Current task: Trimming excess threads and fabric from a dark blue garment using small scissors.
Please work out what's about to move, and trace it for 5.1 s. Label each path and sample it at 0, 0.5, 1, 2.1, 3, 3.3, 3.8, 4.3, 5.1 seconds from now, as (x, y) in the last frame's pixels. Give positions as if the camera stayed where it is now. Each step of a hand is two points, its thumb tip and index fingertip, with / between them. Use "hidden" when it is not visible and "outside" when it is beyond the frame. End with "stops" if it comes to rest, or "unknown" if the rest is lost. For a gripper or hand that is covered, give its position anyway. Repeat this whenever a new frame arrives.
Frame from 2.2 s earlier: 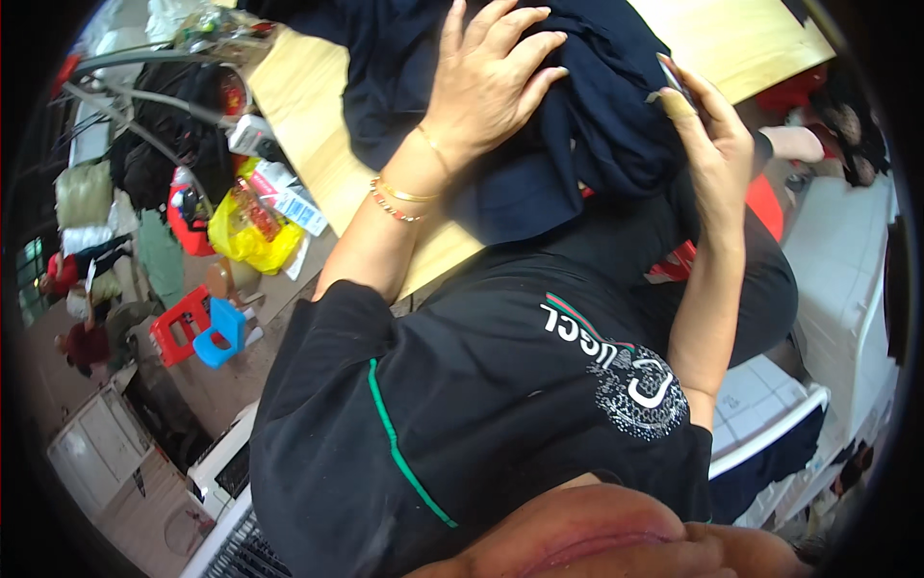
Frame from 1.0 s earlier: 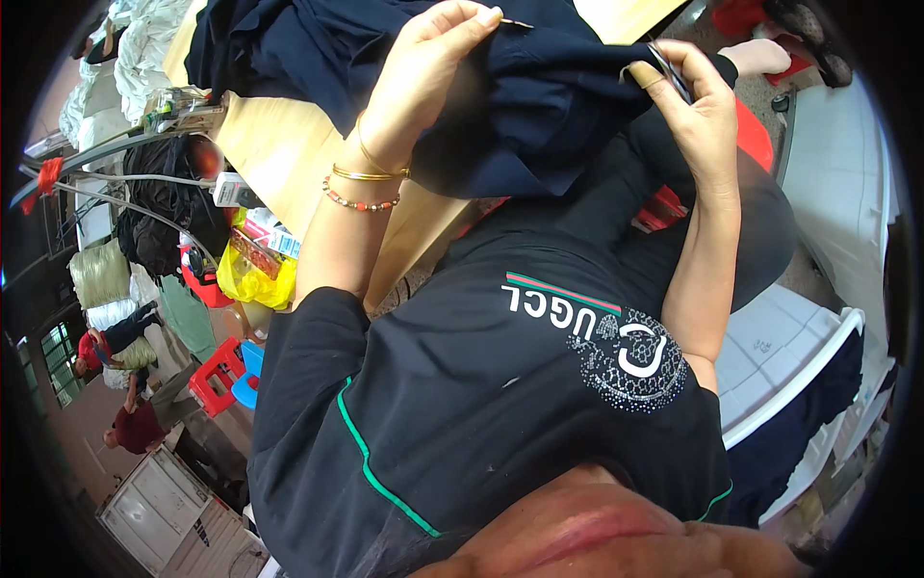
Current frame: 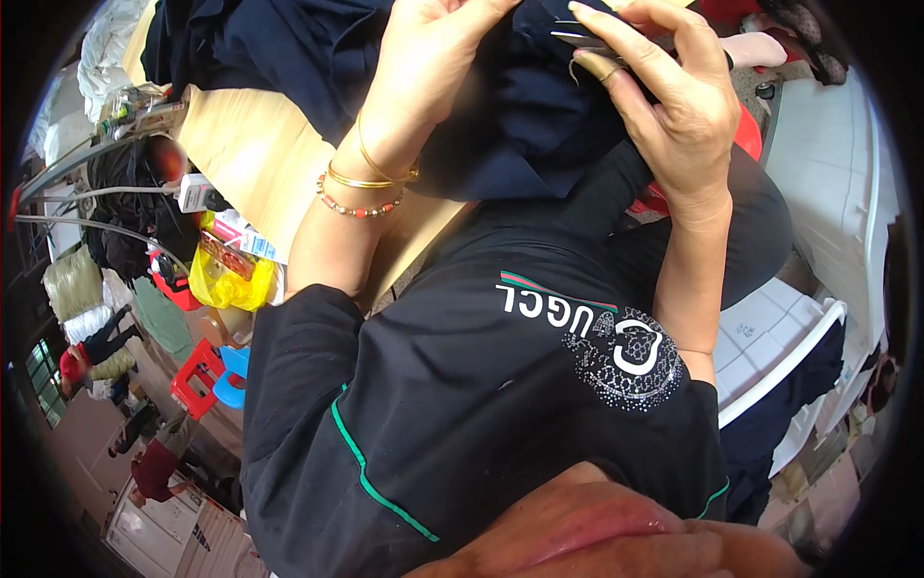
dark blue garment: (505, 101) (512, 110) (503, 103) (479, 79) (489, 74) (485, 74) (437, 56) (446, 8) (501, 23)
small thread snips: (595, 40) (584, 35) (637, 54) (700, 62) outside outside (741, 30) (763, 74) (711, 79)
right hand: (586, 61)/(586, 7) (586, 53)/(580, 6) (592, 56)/(594, 38) (663, 65)/(662, 40) outside outside (724, 34)/(726, 9) (749, 55)/(749, 37) (685, 81)/(691, 41)

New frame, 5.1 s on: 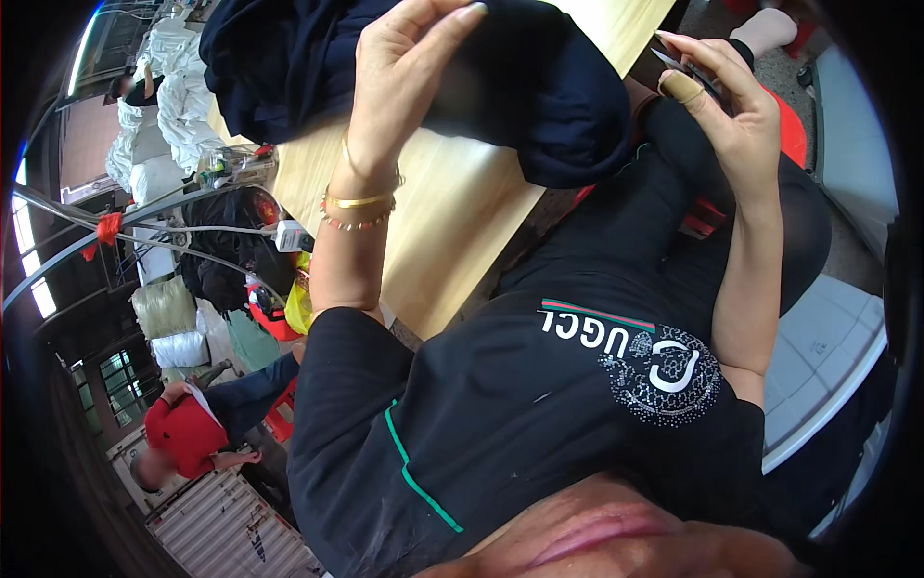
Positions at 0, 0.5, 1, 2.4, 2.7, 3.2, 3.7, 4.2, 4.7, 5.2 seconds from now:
dark blue garment: (498, 79) (501, 96) (504, 104) (482, 88) (439, 106) (417, 126) (395, 147) stops
small thread snips: (690, 72) (581, 64) (564, 61) (502, 23) hidden hidden hidden hidden hidden hidden
left hand: (465, 19)/(475, 11) (489, 47)/(504, 36) (504, 50)/(519, 45) (440, 46)/(456, 41) (411, 45)/(411, 32) unknown
right hand: (666, 84)/(659, 41) (575, 81)/(564, 25) (538, 72)/(542, 40) (500, 32)/(477, 7) outside (743, 2)/outside (738, 9)/outside (734, 3)/outside stops

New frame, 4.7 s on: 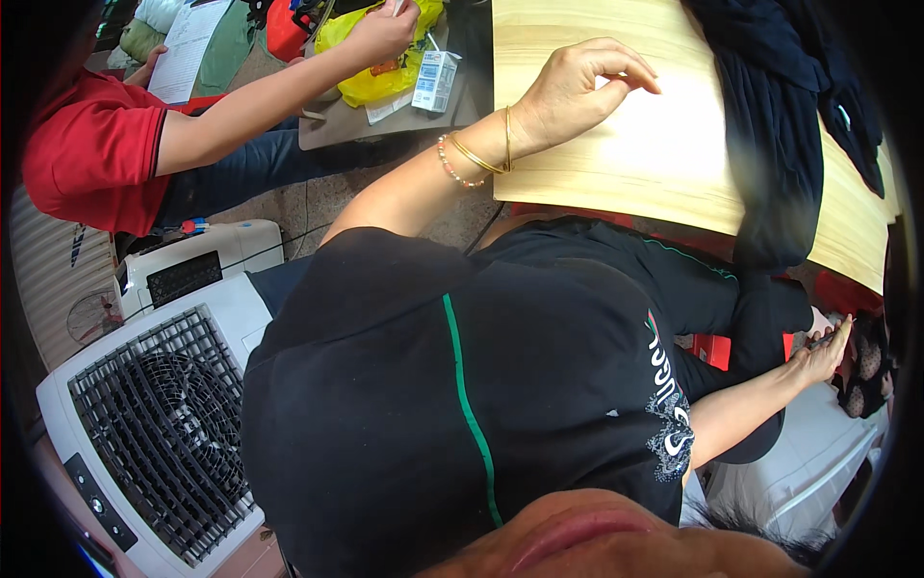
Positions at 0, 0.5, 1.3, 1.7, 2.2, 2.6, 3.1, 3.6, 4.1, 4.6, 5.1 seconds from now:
dark blue garment: (772, 130) (772, 130) (772, 130) (772, 130) (772, 130) (772, 130) (819, 189) (830, 182) (772, 183) (799, 214) (732, 171)
small thread snips: hidden hidden hidden hidden hidden hidden (782, 255) (811, 283) (708, 273) (720, 252) (728, 235)
left hand: (624, 85)/(654, 92) (637, 100)/(665, 114) (664, 127)/(680, 141) (668, 141)/(689, 156) (665, 136)/(690, 152) (722, 143)/(751, 155) (790, 97)/(802, 113) outside/(744, 5) (732, 66)/(744, 81) (711, 149)/(713, 146) (724, 143)/(733, 136)
right hand: (850, 324)/(849, 319) (850, 321)/(848, 317) (848, 321)/(845, 317) (847, 320)/(845, 315) (840, 323)/(844, 311) (829, 311)/(836, 302) (772, 238)/(770, 237) (807, 271)/(810, 260) (698, 272)/(701, 261) (833, 276)/(830, 271) (721, 222)/(726, 236)

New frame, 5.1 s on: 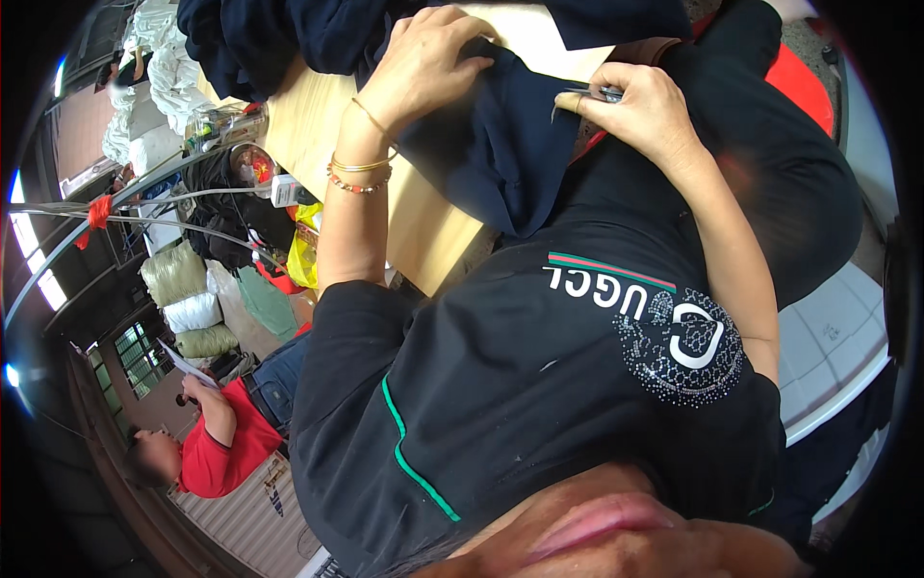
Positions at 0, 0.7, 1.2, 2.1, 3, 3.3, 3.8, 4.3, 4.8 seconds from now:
dark blue garment: (469, 101) (534, 58) (525, 70) (503, 60) (482, 69) (498, 63) (495, 59) (500, 66) (500, 54)
small thread snips: (596, 92) (666, 34) (595, 20) outside outside outside outside (586, 11) outside
left hand: (483, 58)/(481, 40) outside outside outside (454, 22)/(460, 26) (477, 6)/outside outside outside outside
right hand: (571, 99)/(601, 94) (631, 36)/(642, 10) (591, 33)/outside outside (549, 3)/outside outside outside (573, 34)/outside outside

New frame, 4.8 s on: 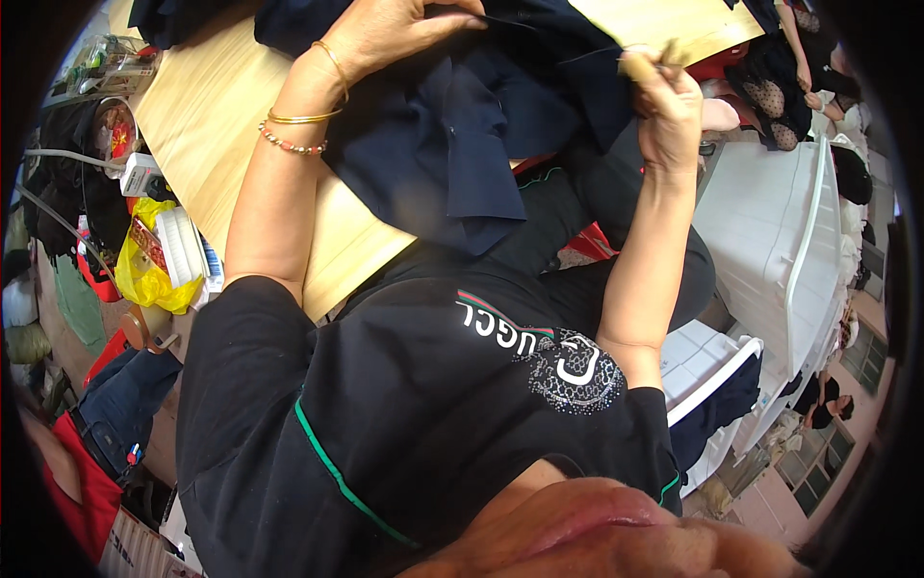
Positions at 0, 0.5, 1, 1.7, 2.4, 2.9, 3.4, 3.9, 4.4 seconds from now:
dark blue garment: (476, 108) (506, 90) (466, 104) (457, 109) (454, 114) (446, 116) (449, 119) (454, 120) (465, 97)
small thread snips: (670, 61) (729, 113) (639, 47) (554, 33) (534, 30) (523, 30) (528, 34) (527, 32) (617, 17)
left hand: (476, 30)/(481, 15) outside outside outside (488, 1)/(496, 5) (487, 3)/(492, 9) (492, 5)/(498, 11) (498, 3)/(504, 9) outside
right hand: (632, 63)/(622, 46) (713, 121)/(695, 118) (614, 50)/(611, 51) (547, 42)/(576, 5) (525, 36)/(534, 7) (517, 39)/(516, 10) (517, 48)/(522, 16) (538, 39)/(539, 11) (586, 15)/(586, 7)

